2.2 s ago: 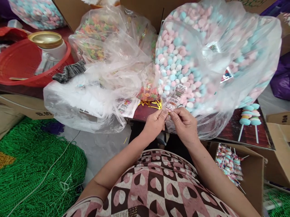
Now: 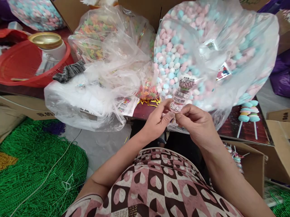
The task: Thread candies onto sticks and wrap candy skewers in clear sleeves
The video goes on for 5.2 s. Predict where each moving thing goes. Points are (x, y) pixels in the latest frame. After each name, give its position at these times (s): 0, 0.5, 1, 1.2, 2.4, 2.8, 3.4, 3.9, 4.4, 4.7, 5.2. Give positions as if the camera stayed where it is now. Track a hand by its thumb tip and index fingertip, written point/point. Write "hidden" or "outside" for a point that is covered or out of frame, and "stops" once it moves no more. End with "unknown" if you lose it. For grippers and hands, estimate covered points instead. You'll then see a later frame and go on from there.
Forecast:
wrapped candy skewer: (181, 96) (187, 103) (173, 122) (177, 107) hidden hidden hidden hidden hidden hidden hidden
clear printed sleeve: (128, 105) (128, 105) (128, 105) (128, 105) (128, 105) (128, 105) (130, 105) (132, 104) (129, 105) (158, 108) (189, 119)
left hand: (176, 113)/(174, 104) (184, 109)/(184, 123) (181, 114)/(177, 112) unknown
right hand: (175, 115)/(177, 118) (197, 100)/(195, 105) (182, 108)/(179, 112) (185, 107)/(182, 110) unknown

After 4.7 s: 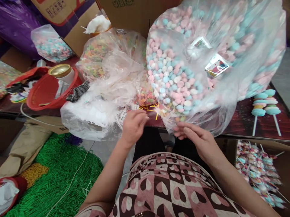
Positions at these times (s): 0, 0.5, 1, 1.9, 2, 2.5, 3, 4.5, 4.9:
clear printed sleeve: (154, 115) (187, 122) (190, 128) (192, 129) (194, 129) (202, 130) (194, 119) (198, 126) (199, 127)
pastel candy skewer: (272, 105) (272, 105) (272, 105) (272, 105) (272, 105) (272, 105) (272, 102) (211, 105) (204, 107)
left hand: (147, 117)/(148, 117) (179, 127)/(177, 122) (181, 127)/(174, 133) (184, 125)/(179, 131) (187, 128)/(182, 132) (193, 120)/(186, 129) (187, 112)/(179, 120) (187, 122)/(187, 125) (189, 124)/(190, 125)
right hand: (184, 128)/(177, 126) (191, 124)/(190, 123) (194, 125)/(195, 135) (202, 122)/(200, 131) (206, 122)/(203, 131) (217, 123)/(213, 138) (275, 120)/(276, 120) (232, 126)/(225, 124) (230, 126)/(223, 124)

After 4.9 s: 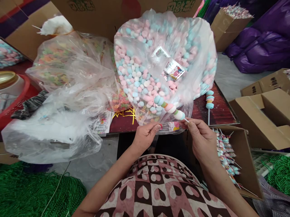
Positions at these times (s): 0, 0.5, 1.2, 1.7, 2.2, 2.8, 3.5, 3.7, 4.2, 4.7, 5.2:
clear printed sleeve: (169, 127) (167, 132) (149, 119) (149, 120) (151, 121) (154, 123) (166, 130) (163, 129) (164, 129) (162, 131) (159, 132)
pastel candy skewer: (170, 108) (170, 122) (182, 121) (181, 125) (181, 125) (181, 124) (179, 109) (161, 116) (165, 106) (155, 112) (150, 111)
left hand: (160, 126)/(162, 126) (160, 127)/(162, 129) (143, 117)/(143, 120) (144, 115)/(146, 117) (145, 116)/(145, 118) (144, 116)/(146, 118) (156, 126)/(160, 127) (154, 125)/(158, 125) (157, 127)/(161, 126) (162, 130)/(162, 130) (154, 124)/(155, 125)
right hand: (189, 122)/(185, 121) (180, 128)/(177, 131) (198, 131)/(193, 131) (198, 134)/(195, 133) (198, 136)/(195, 135) (199, 135)/(197, 137) (181, 122)/(180, 128) (180, 123)/(177, 125) (174, 125)/(171, 130) (172, 127)/(168, 127) (169, 126)/(166, 130)

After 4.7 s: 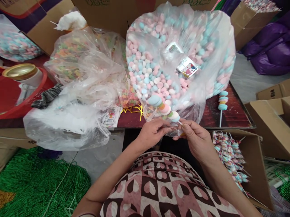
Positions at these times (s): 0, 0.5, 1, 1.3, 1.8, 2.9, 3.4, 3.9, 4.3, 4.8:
clear printed sleeve: (171, 129) (168, 129) (162, 119) (162, 120) (165, 119) (164, 119) (168, 122) (166, 122) (168, 123) (166, 126)
pastel candy skewer: (165, 108) (160, 107) (188, 119) (189, 121) (190, 122) (182, 113) (196, 124) (193, 126) (193, 127) (195, 133)
left hand: (171, 127)/(171, 128) (164, 121)/(164, 123) (153, 115)/(152, 115) (153, 116)/(152, 116) (157, 118)/(156, 118) (158, 119)/(159, 119) (160, 120)/(164, 120) (161, 119)/(164, 119) (162, 121)/(165, 121) (161, 121)/(163, 123)
right hand: (183, 125)/(177, 125) (179, 124)/(175, 128) (204, 132)/(199, 135) (208, 135)/(204, 139) (208, 134)/(204, 137) (199, 127)/(195, 128) (221, 139)/(217, 138) (220, 142)/(216, 140) stops

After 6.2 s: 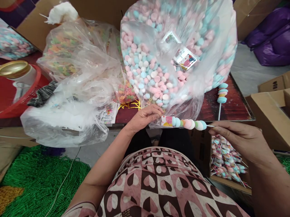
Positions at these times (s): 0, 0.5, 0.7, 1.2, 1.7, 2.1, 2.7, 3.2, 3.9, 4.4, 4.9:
clear printed sleeve: (163, 122) (165, 117) (166, 119) (166, 122) (148, 101) (137, 77) (132, 87) (128, 89) (136, 95) (136, 95) (134, 98)
pastel candy skewer: (188, 124) (186, 120) (184, 122) (178, 123) (168, 111) (161, 96) (149, 101) (144, 103) (145, 104) (144, 103) (142, 107)
left hand: (161, 116)/(161, 119) (162, 112)/(161, 116) (163, 114)/(163, 116) (166, 117)/(166, 118) (167, 109)/(168, 107) (152, 109)/(151, 100) (144, 88)/(150, 92) (134, 83)/(139, 77) (143, 89)/(146, 100) (144, 98)/(149, 99) (139, 95)/(145, 99)
right hand: (213, 128)/(211, 125) (211, 129)/(207, 128) (208, 131)/(204, 131) (201, 131)/(197, 131) (187, 122)/(184, 122) (179, 112)/(174, 112) (165, 117)/(161, 118) (162, 118)/(160, 123) (157, 116)/(155, 118) (157, 118)/(154, 120) (155, 120)/(153, 124)

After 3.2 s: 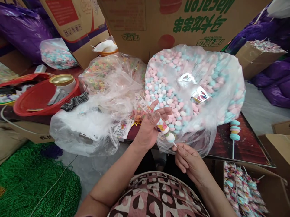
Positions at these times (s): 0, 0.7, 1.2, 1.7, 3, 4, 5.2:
clear printed sleeve: (152, 113) (156, 118) (156, 118) (153, 120) (169, 120) (162, 124) (179, 137)
pastel candy skewer: (163, 127) (163, 128) (161, 126) (159, 130) (171, 123) (164, 127) (179, 140)
left hand: (162, 113)/(164, 106) (167, 116)/(166, 125) (166, 124)/(168, 124) (161, 120)/(164, 123) (173, 137)/(173, 136) (173, 143)/(172, 147) (185, 156)/(179, 167)
right hand: (177, 144)/(174, 149) (173, 141)/(169, 142) (172, 143)/(168, 144) (170, 144)/(166, 148) (177, 141)/(173, 143) (174, 141)/(170, 134) (195, 144)/(184, 132)

